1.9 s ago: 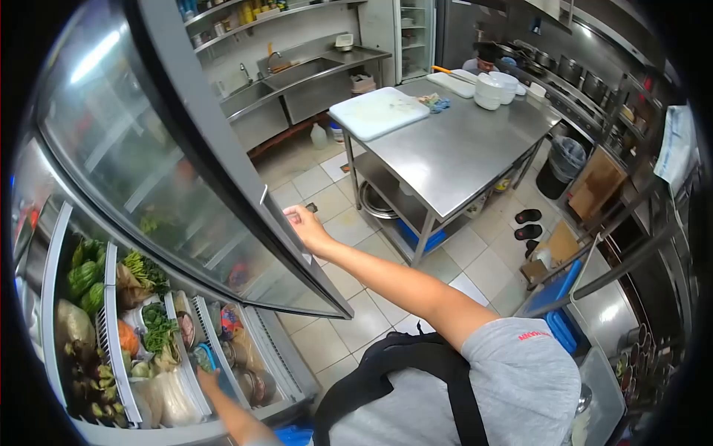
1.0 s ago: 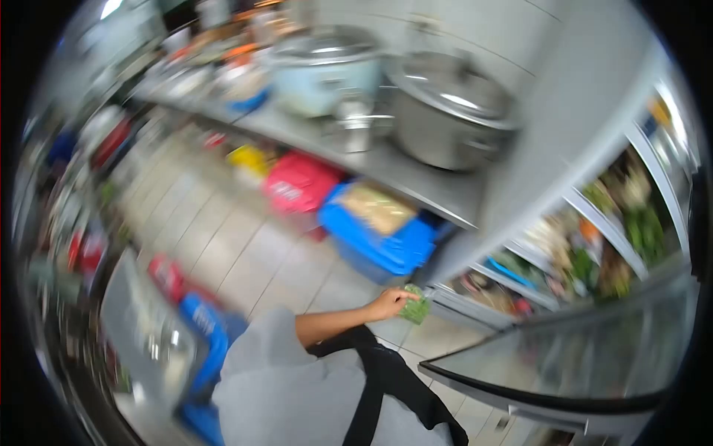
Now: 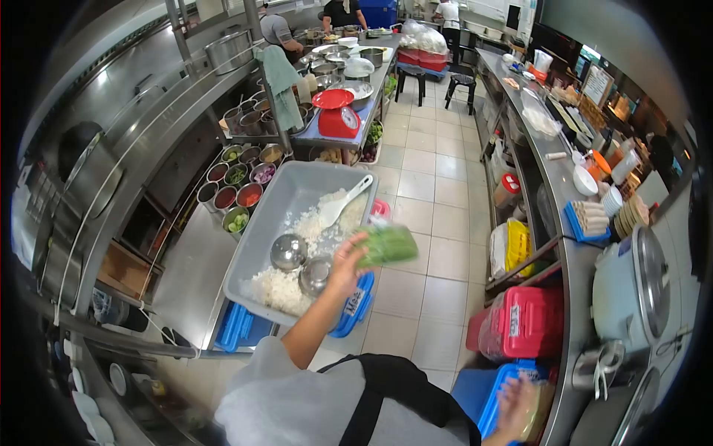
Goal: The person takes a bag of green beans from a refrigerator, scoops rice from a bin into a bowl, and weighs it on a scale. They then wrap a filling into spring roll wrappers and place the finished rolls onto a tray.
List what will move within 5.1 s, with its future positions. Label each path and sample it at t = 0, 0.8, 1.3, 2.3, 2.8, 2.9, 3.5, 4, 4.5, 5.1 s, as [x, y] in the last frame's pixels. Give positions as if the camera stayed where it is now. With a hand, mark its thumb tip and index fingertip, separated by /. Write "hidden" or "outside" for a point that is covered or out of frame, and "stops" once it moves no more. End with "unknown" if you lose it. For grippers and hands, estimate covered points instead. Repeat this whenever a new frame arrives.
bag of green beans: [387, 245] [464, 143] [460, 99] [396, 52] [395, 55] [394, 58] [393, 72] [393, 72] hidden hidden
steel bowl: [319, 277] [319, 277] [319, 277] [319, 277] [319, 277] [319, 277] [319, 277] [319, 277] [319, 277] [324, 303]
white rice paddle: [344, 202] [344, 202] [344, 202] [344, 202] [344, 202] [344, 202] [344, 202] [344, 202] [340, 205] [335, 186]
left hand: [366, 251]/[366, 236] [424, 181]/[422, 183] [406, 135]/[400, 136] [426, 170]/[426, 178] [458, 188]/[460, 197] [457, 198]/[458, 207] [388, 258]/[387, 264] [352, 328]/[347, 334] [312, 259]/[310, 260] [303, 301]/[290, 310]
right hand: [527, 393]/[524, 380] [469, 159]/[465, 160] [463, 109]/[462, 113] [395, 56]/[397, 57] [393, 53]/[394, 59] [395, 56]/[396, 59] [398, 83]/[397, 87] [400, 157]/[397, 156] [347, 199]/[335, 198] [331, 183]/[327, 182]

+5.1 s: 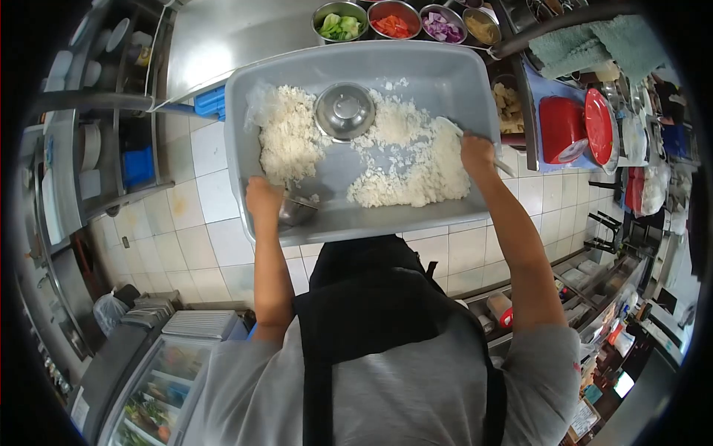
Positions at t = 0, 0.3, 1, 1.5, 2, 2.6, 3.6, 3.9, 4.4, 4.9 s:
steel bowl: [294, 205] [297, 195] [333, 178] [333, 175] [337, 180] [331, 185] [400, 147] [464, 233] [374, 193] [336, 182]
white rice paddle: [470, 145] [466, 187] [455, 137] [448, 148] [473, 135] [521, 166] [498, 102] [491, 128] [476, 122] [459, 124]
left hand: [276, 189]/[257, 180] [283, 205]/[270, 202] [323, 211]/[313, 205] [324, 208]/[310, 199] [327, 210]/[320, 206] [325, 205]/[312, 195] [377, 176]/[371, 168] [424, 245]/[389, 186] [359, 219]/[344, 196] [332, 213]/[327, 212]
right hand: [471, 144]/[471, 136] [473, 185]/[471, 182] [457, 139]/[458, 142] [455, 156]/[446, 162] [489, 134]/[471, 130] [555, 147]/[539, 130] [515, 133]/[513, 112] [504, 152]/[505, 136] [484, 127]/[477, 115] [456, 130]/[458, 133]

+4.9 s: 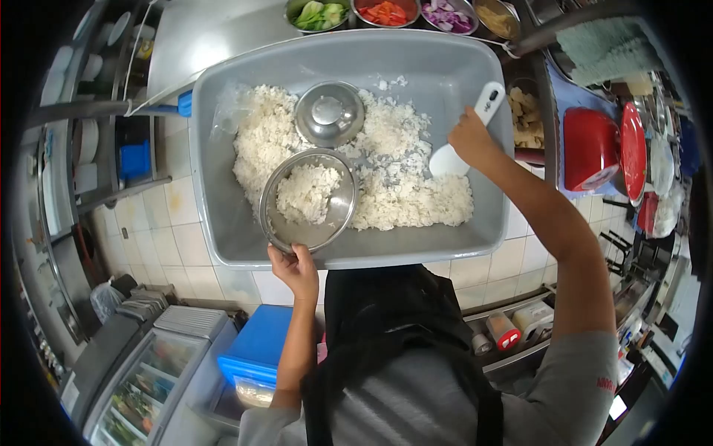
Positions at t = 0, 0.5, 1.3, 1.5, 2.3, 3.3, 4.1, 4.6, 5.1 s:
steel bowl: [309, 201] [307, 196] [360, 182] [359, 196] [397, 396] [212, 281] [231, 272] [259, 247] [335, 256]
white rice paddle: [466, 134] [450, 167] [450, 166] [483, 140] [471, 149] [460, 145] [445, 130] [430, 170] [499, 191]
left hand: [296, 241]/[290, 241] [295, 236]/[292, 235] [334, 218]/[329, 201] [328, 239]/[319, 220] outside/[261, 408] [206, 336]/[191, 319] [222, 320]/[210, 305] [247, 292]/[238, 278] [292, 316]/[277, 283]
right hand: [460, 141]/[463, 145] [450, 172]/[438, 172] [484, 185]/[472, 166] [504, 177]/[506, 158] [490, 174]/[493, 160] [456, 144]/[445, 131] [450, 125]/[445, 127] [440, 168]/[427, 167] [559, 173]/[532, 153]

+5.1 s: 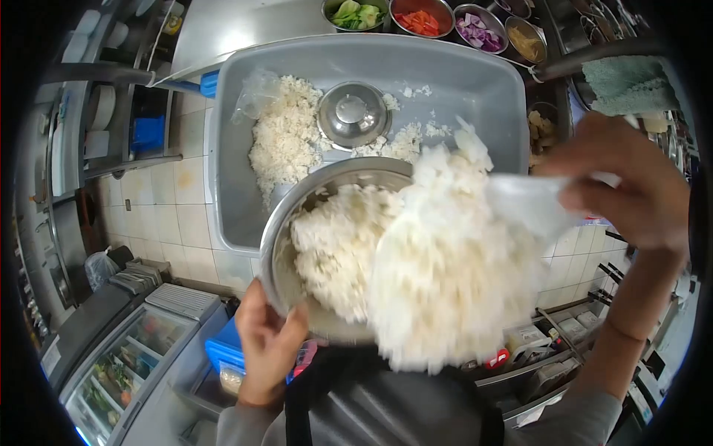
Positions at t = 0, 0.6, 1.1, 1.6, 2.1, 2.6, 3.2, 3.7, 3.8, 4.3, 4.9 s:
steel bowl: [351, 251] [396, 286] [367, 229] [365, 194] [264, 239] [268, 240] [289, 226] [350, 199] [365, 198] [389, 185] [294, 216]
white rice paddle: [518, 206] [529, 286] [513, 209] [447, 195] [439, 126] [390, 133] [458, 170] [461, 174] [455, 165] [446, 191] [453, 179]
left hand: [301, 305]/[289, 272] [296, 378]/[282, 335] [303, 303]/[294, 254] [324, 234]/[321, 215] [249, 277]/[244, 263] [251, 280]/[245, 264] [269, 260]/[264, 243] [327, 219]/[325, 212] [339, 216]/[337, 210] [362, 201]/[360, 198] [274, 245]/[271, 231]
right hand: [574, 196]/[552, 175] [618, 247]/[596, 236] [609, 197]/[584, 167] [492, 209]/[473, 183] [453, 134]/[446, 120] [396, 145]/[387, 142] [455, 172]/[451, 177] [471, 176]/[456, 171] [465, 167]/[451, 157] [461, 208]/[446, 186] [457, 177]/[447, 178]

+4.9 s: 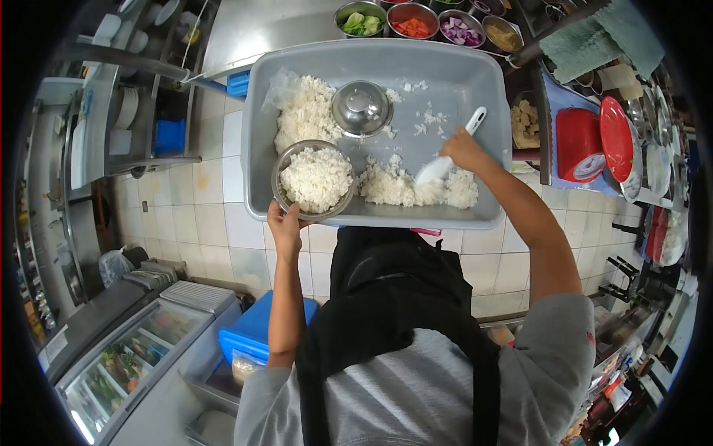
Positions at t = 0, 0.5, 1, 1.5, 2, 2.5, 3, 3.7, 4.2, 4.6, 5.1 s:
steel bowl: [314, 180] [354, 173] [390, 159] [396, 152] [372, 160] [349, 166] [349, 166] [303, 168] [334, 165] [389, 152] [413, 160]
white rice paddle: [448, 154] [468, 167] [429, 156] [427, 175] [488, 159] [473, 182] [474, 179] [444, 172] [449, 170] [427, 149] [444, 153]
left hand: [297, 203]/[294, 193] [333, 191]/[333, 186] [367, 173]/[365, 169] [379, 169]/[377, 164] [354, 178]/[352, 174] [330, 187]/[328, 183] [330, 187]/[328, 183] [288, 194]/[286, 187] [315, 184]/[314, 175] [365, 166]/[366, 161] [388, 169]/[386, 163]
right hand: [451, 151]/[443, 154] [478, 157]/[472, 160] [447, 169]/[435, 147] [445, 205]/[440, 180] [483, 160]/[481, 151] [469, 180]/[467, 180] [466, 180]/[465, 178] [445, 178]/[436, 175] [461, 168]/[452, 169] [442, 165]/[431, 143] [461, 171]/[450, 148]

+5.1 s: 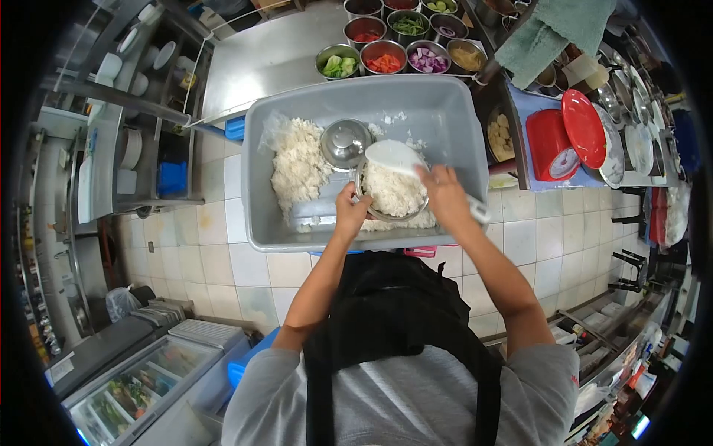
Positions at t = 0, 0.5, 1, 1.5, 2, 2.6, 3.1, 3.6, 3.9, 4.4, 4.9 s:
steel bowl: [393, 184] [370, 182] [298, 206] [296, 208] [294, 206] [302, 208] [334, 193] [392, 163] [407, 163] [414, 159] [495, 122]
white rice paddle: [418, 173] [434, 165] [428, 149] [408, 117] [414, 169] [428, 165] [420, 159] [418, 174] [428, 171] [460, 176] [459, 212]
left hand: [371, 195]/[369, 190] [352, 201]/[351, 196] [285, 231]/[282, 224] [283, 235]/[279, 225] [281, 231]/[279, 224] [289, 233]/[285, 223] [318, 211]/[317, 206] [369, 177]/[367, 176] [383, 179]/[382, 172] [389, 177]/[386, 171] [438, 137]/[442, 131]
right hand: [435, 187]/[422, 168] [440, 190]/[440, 169] [421, 149]/[419, 143] [403, 123]/[404, 121] [410, 166]/[406, 166] [431, 163]/[427, 166] [435, 154]/[423, 153] [440, 194]/[422, 174] [446, 186]/[433, 164] [467, 204]/[470, 180] [461, 218]/[458, 204]

